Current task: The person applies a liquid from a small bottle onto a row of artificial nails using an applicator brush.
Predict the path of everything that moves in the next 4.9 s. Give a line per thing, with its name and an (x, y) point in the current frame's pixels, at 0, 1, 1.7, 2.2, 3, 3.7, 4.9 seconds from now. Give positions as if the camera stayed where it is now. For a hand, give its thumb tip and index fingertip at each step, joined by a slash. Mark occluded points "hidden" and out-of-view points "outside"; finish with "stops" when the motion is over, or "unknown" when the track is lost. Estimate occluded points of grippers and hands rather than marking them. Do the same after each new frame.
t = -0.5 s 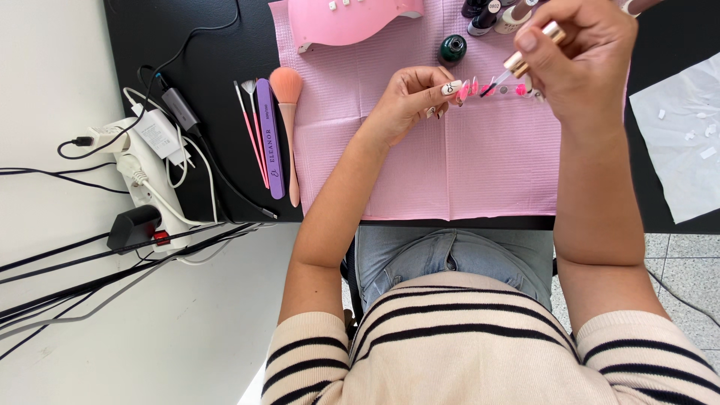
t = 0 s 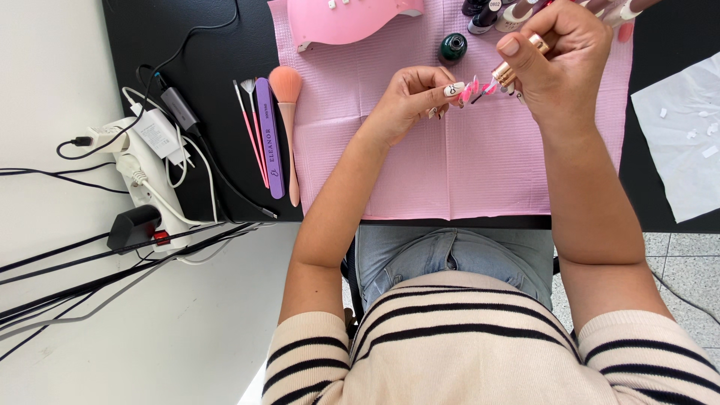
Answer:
nail polish brush with gold cap: (512, 68) (512, 63) (513, 74) (518, 66) (501, 78) (522, 33) (503, 59)
right hand: (497, 36)/(521, 48) (500, 29)/(525, 44) (499, 31)/(527, 51) (508, 27)/(533, 47) (482, 43)/(517, 61) (529, 28)/(521, 20) (487, 51)/(505, 47)

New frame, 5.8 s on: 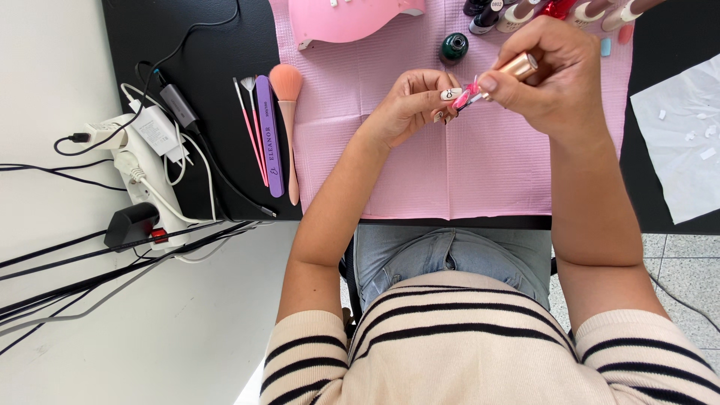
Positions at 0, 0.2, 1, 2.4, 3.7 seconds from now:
nail polish brush with gold cap: (505, 74) (510, 66) (506, 79) (524, 57) (501, 15)
artificial nail on small stand with pink putty: (460, 100) (460, 101) (465, 101) (466, 105) (435, 91)
left hand: (452, 98)/(443, 109) (453, 99)/(442, 110) (456, 98)/(445, 110) (460, 100)/(451, 108) (432, 90)/(440, 94)
right hand: (480, 70)/(505, 64) (486, 61)/(511, 56) (473, 76)/(503, 72) (492, 55)/(518, 55) (475, 17)/(496, 14)

